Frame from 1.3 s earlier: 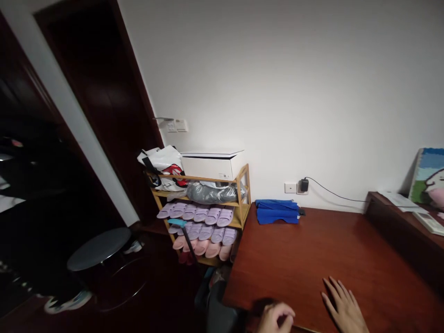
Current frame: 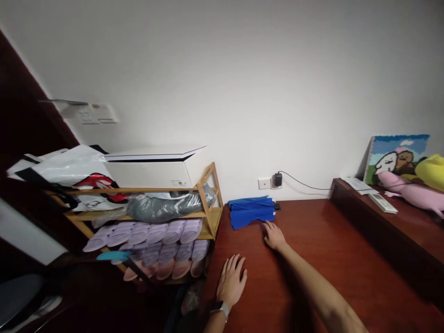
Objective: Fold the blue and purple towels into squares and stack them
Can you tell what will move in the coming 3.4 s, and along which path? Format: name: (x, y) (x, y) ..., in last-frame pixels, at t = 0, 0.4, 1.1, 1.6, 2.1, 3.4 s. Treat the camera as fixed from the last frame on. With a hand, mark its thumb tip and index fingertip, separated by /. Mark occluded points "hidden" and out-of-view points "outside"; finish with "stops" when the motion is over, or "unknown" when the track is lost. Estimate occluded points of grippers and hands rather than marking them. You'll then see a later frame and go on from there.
blue towel: (252, 215) (252, 216) (257, 241) stops
left hand: (242, 271)/(245, 258) (241, 272)/(245, 258) (243, 266)/(244, 255) (242, 271)/(245, 258) (240, 271)/(241, 257) (257, 268)/(258, 262)
right hand: (267, 237)/(263, 223) (261, 233)/(258, 225) (287, 294)/(280, 281) (286, 297)/(283, 285) unknown

